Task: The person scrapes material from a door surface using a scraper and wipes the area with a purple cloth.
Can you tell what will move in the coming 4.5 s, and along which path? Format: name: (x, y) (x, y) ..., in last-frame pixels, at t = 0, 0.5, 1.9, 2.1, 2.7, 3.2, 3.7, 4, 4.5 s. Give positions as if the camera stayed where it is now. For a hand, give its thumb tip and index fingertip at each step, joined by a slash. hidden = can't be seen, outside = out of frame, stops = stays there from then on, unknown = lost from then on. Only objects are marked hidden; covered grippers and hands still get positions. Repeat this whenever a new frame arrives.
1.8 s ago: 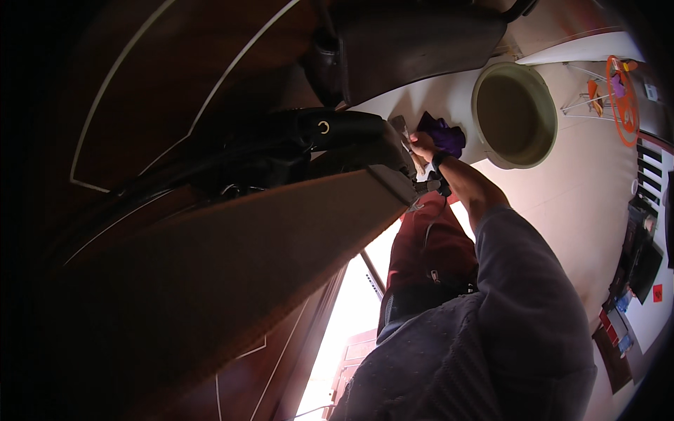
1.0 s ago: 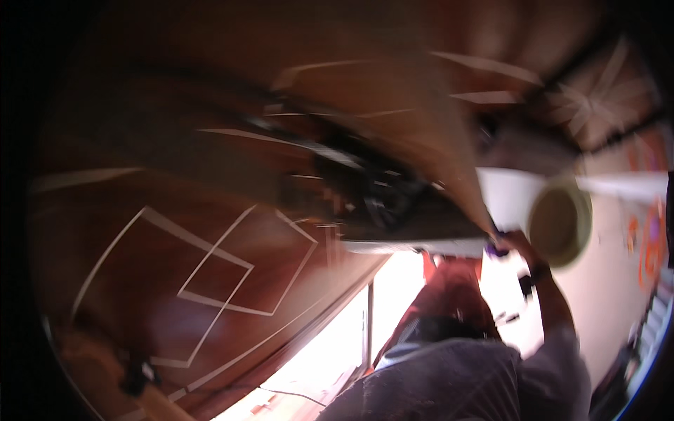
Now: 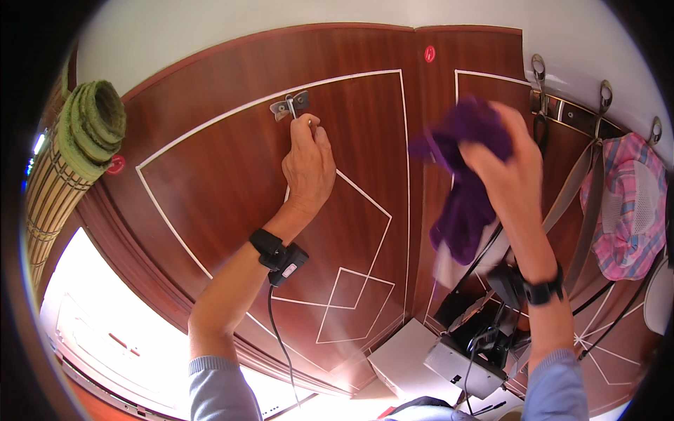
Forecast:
purple cloth: (464, 174) (355, 108) (387, 139) (389, 124) (376, 142) (387, 159) (379, 138) (379, 145) (379, 163)
left hand: (319, 126)/(313, 118) (334, 128)/(324, 117) stops
right hand: (478, 170)/(487, 141) (343, 114)/(342, 87) (382, 77)/(387, 74) (370, 77)/(375, 70) (358, 98)/(360, 87) (365, 115)/(368, 105) (366, 84)/(368, 75) (364, 99)/(365, 91) (365, 133)/(366, 124)

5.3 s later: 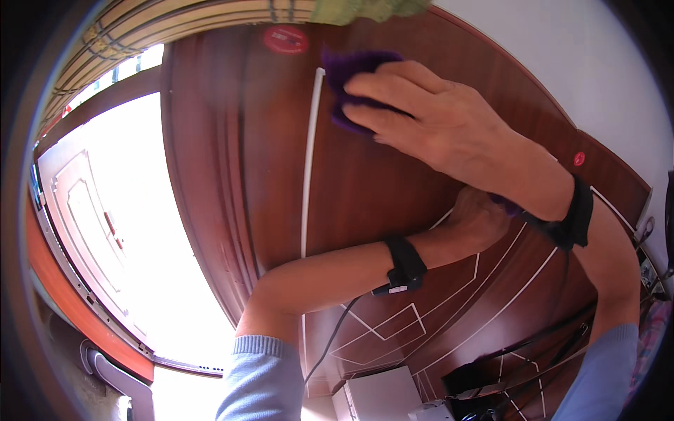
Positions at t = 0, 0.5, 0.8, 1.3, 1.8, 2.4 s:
purple cloth: (363, 84) (261, 216) (469, 104) (305, 84) (559, 175) (517, 202)
left hand: (509, 202)/(513, 184) (493, 227)/(495, 220) (507, 193)/(509, 180) (501, 200)/(503, 181) (503, 186)/(504, 170) (506, 185)/(500, 166)
right hand: (386, 132)/(360, 105) (305, 220)/(303, 213) (401, 62)/(371, 43) (381, 122)/(339, 118) (551, 132)/(557, 111) (498, 195)/(505, 174)

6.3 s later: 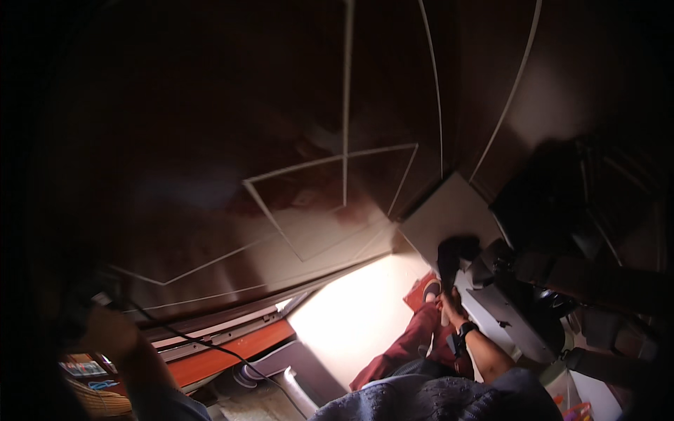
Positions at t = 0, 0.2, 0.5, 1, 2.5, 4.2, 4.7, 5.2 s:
metal scraper with wooden handle: (449, 289) (406, 252) (397, 200) hidden hidden hidden hidden hidden
right hand: (449, 281)/(449, 282) (408, 250)/(409, 255) (384, 256)/(365, 224) unknown

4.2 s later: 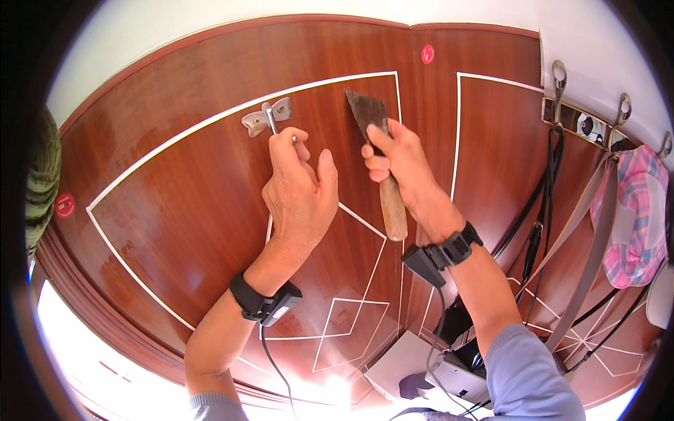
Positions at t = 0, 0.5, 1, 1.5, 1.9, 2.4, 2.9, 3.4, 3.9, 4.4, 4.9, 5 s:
metal scraper with wooden handle: (381, 159) (380, 155) (382, 156) (381, 153) (382, 152) (378, 156) (380, 168) (376, 167) (377, 156) (383, 159) (390, 135) (391, 132)
right hand: (368, 126)/(370, 130) (367, 127)/(369, 131) (368, 123)/(368, 126) (367, 125)/(367, 127) (368, 120)/(368, 121) (366, 130)/(367, 133) (366, 129)/(367, 131) (365, 127)/(367, 129) (366, 123)/(366, 125) (369, 129)/(369, 130) (372, 106)/(368, 109) (370, 104)/(365, 106)

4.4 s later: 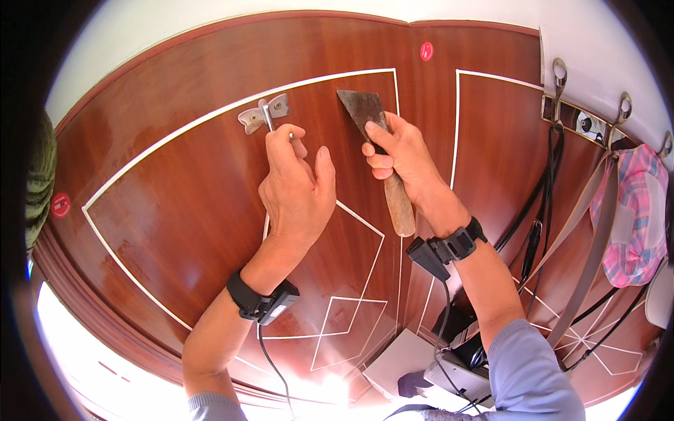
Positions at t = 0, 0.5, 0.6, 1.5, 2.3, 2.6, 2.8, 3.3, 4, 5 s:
metal scraper with wooden handle: (382, 157) (390, 133) (391, 130) (405, 123) (398, 137) (408, 127) (407, 124) (384, 151) (376, 148) (372, 156)
right hand: (369, 127)/(369, 128) (372, 104)/(368, 106) (370, 102)/(365, 103) (383, 96)/(380, 102) (380, 115)/(373, 118) (391, 105)/(386, 108) (395, 103)/(392, 103) (363, 114)/(373, 122) (357, 110)/(365, 120) (353, 113)/(362, 126)

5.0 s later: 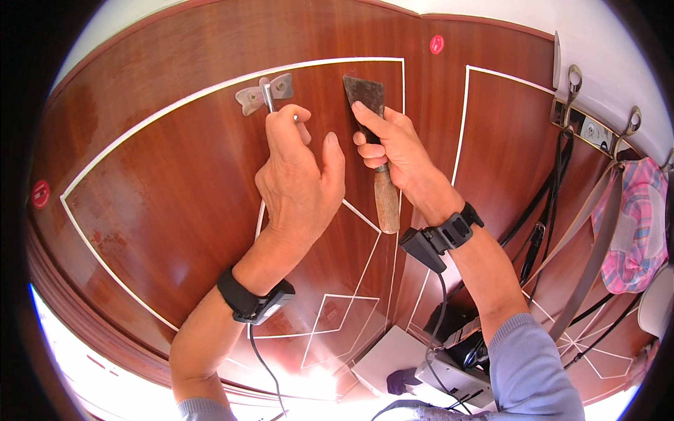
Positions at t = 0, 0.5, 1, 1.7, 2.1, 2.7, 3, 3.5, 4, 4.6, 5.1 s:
metal scraper with wooden handle: (376, 147) (370, 144) (378, 146) (390, 151) (391, 114) (394, 102) (393, 99) (388, 100) (377, 123) (386, 132) (388, 135)
left hand: (330, 139)/(305, 115) (327, 139)/(304, 114) (327, 140)/(303, 115) (328, 137)/(304, 112) (326, 137)/(303, 112) (318, 131)/(301, 108) (314, 133)/(303, 113) (319, 133)/(303, 112) (321, 130)/(301, 110) (325, 131)/(303, 108) (325, 134)/(304, 111)
right hand: (359, 101)/(367, 115) (361, 90)/(366, 108) (361, 99)/(369, 113) (375, 107)/(380, 125) (360, 98)/(375, 113) (359, 102)/(386, 103) (361, 102)/(382, 98) (359, 102)/(387, 91) (351, 104)/(368, 117) (376, 87)/(373, 105) (377, 90)/(375, 110)

